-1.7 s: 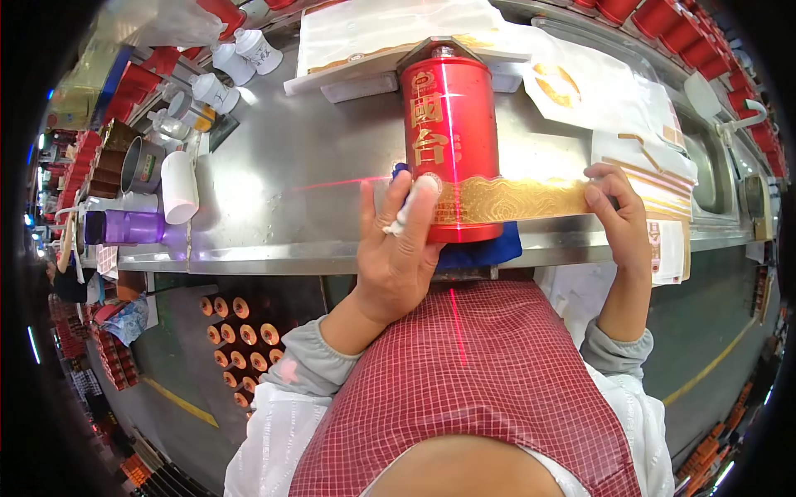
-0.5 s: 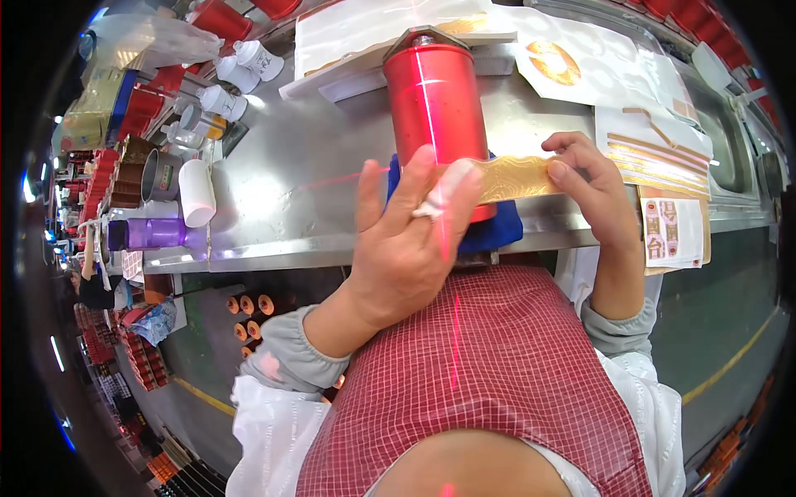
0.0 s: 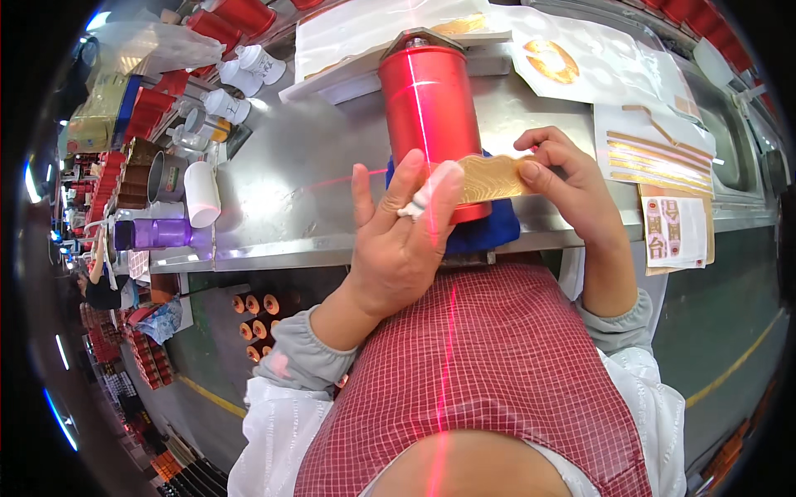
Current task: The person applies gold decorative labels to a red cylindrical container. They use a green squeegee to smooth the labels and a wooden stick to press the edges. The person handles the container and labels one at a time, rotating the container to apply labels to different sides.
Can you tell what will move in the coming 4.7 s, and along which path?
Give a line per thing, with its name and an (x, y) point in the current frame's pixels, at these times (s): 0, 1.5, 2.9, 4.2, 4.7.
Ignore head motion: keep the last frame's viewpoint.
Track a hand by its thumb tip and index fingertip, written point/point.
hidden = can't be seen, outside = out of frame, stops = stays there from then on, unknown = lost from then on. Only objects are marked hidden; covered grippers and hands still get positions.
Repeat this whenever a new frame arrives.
wide gold patterned label: (479, 179) (443, 188) (439, 190) (429, 190) (432, 192)
left hand: (448, 227)/(447, 168) (436, 191)/(388, 123) (430, 231)/(401, 163) (451, 214)/(400, 142) (457, 223)/(400, 146)
right hand: (522, 171)/(525, 180) (472, 233)/(482, 153) (471, 229)/(478, 154) (482, 205)/(479, 186) (482, 177)/(480, 165)

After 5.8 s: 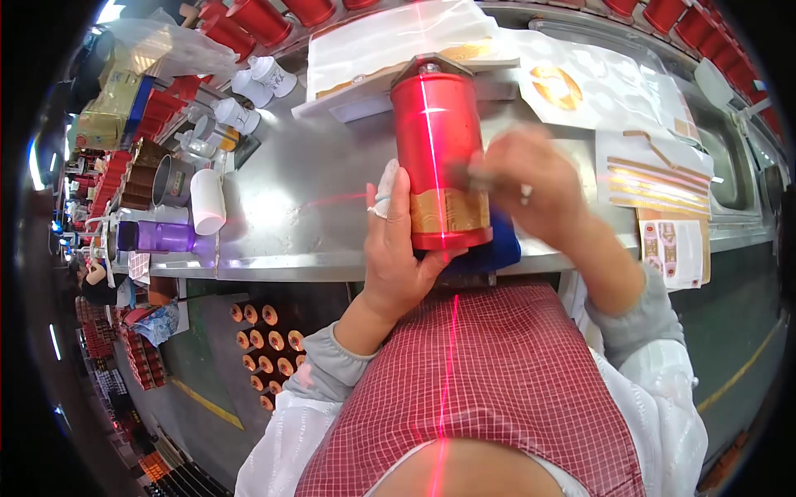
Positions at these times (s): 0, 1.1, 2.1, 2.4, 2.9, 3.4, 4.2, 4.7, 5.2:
green squeegee: (475, 178) (479, 163) (472, 257) (485, 159) (479, 173) (469, 255) (482, 173) (482, 242) (485, 226)
right hand: (484, 187)/(484, 173) (477, 191)/(488, 170) (480, 226)/(476, 208) (480, 209)/(484, 195) (484, 209)/(482, 191) (479, 221)/(479, 206) (484, 196)/(483, 175) (473, 218)/(477, 200) (477, 237)/(478, 213)

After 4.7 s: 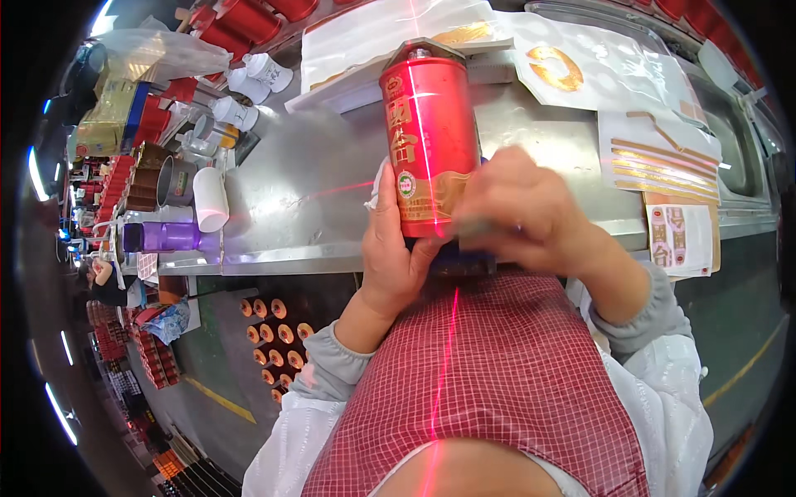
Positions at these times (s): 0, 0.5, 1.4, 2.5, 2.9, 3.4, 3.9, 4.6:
green squeegee: (479, 229) (483, 212) (467, 244) (483, 177) (487, 139) (485, 188) (478, 232) (480, 225)
right hand: (469, 204)/(472, 185) (474, 224)/(475, 199) (477, 211)/(476, 194) (486, 185)/(489, 169) (482, 186)/(482, 167) (487, 186)/(486, 170) (482, 205)/(481, 186) (479, 203)/(478, 182)

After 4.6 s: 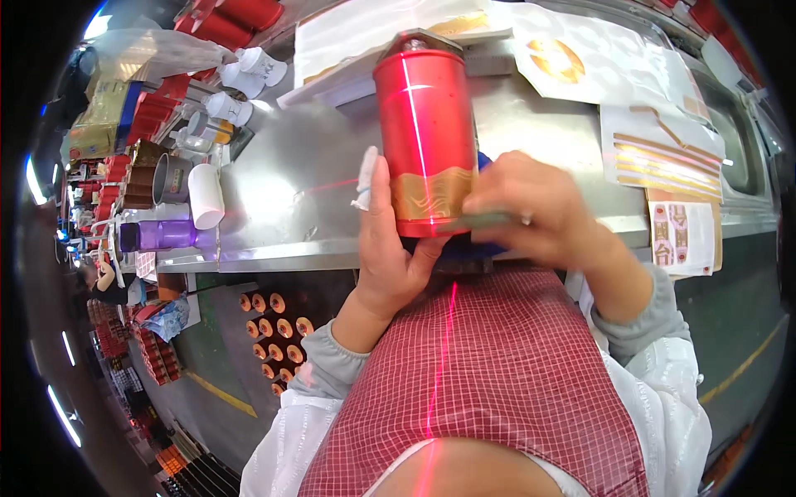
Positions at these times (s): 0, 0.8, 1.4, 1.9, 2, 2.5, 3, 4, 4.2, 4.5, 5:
green squeegee: (478, 221) (472, 148) (480, 149) (482, 136) (476, 222) (480, 177) (486, 152) (491, 133) (496, 134) (498, 140) (501, 145)
left hand: (448, 228)/(374, 157) (444, 230)/(376, 161) (440, 234)/(380, 165) (442, 229)/(375, 163) (444, 230)/(376, 162) (442, 232)/(378, 162) (450, 230)/(379, 161) (436, 233)/(371, 162) (432, 229)/(373, 163) (424, 229)/(372, 166) (421, 228)/(376, 171)
right hand: (477, 198)/(475, 177) (470, 172)/(473, 152) (477, 189)/(471, 171) (479, 169)/(479, 149) (476, 199)/(474, 179) (478, 195)/(476, 174) (476, 195)/(474, 175) (485, 177)/(485, 160) (485, 183)/(487, 163) (490, 167)/(493, 150) (490, 170)/(494, 152)

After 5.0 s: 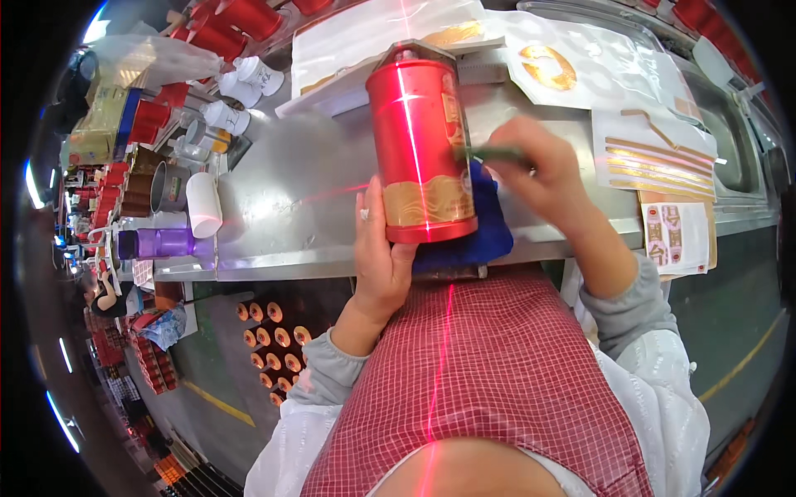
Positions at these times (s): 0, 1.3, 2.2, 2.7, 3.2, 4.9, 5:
thin gold strip: hidden hidden (443, 225) (434, 227) (458, 226) (477, 219) (485, 224)
left hand: (415, 237)/(370, 182) (423, 240)/(369, 176) (426, 220)/(386, 165) (400, 226)/(368, 180) (421, 260)/(432, 253) (416, 252)/(420, 250) (413, 248)/(419, 250)
right hand: (481, 178)/(485, 161) (611, 129)/(614, 130) (463, 227)/(474, 224) (457, 229)/(473, 225) (484, 229)/(499, 223) (536, 214)/(550, 212) (551, 223)/(564, 221)

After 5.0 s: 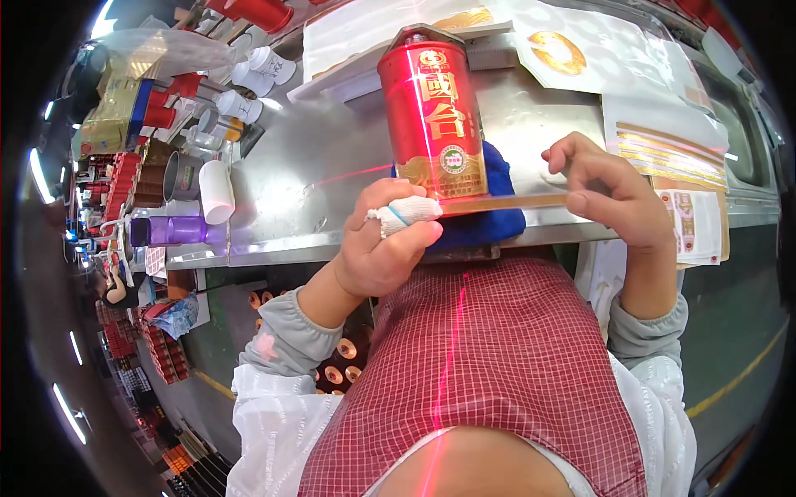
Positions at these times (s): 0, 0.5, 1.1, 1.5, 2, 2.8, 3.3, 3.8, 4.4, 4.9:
left hand: (427, 227)/(433, 227) (441, 243)/(460, 236) (441, 234)/(459, 233) (434, 238)/(453, 235) (436, 240)/(454, 235) (416, 232)/(421, 227) (442, 234)/(460, 234) (440, 232)/(456, 232) (432, 237)/(446, 238) (429, 241)/(440, 238)
right hand: (566, 204)/(579, 203) (560, 195)/(576, 200) (558, 198)/(572, 202) (553, 196)/(565, 200) (547, 198)/(560, 201) (565, 200)/(578, 203) (551, 195)/(568, 201) (545, 193)/(558, 200) (538, 196)/(552, 205) (530, 200)/(548, 205)

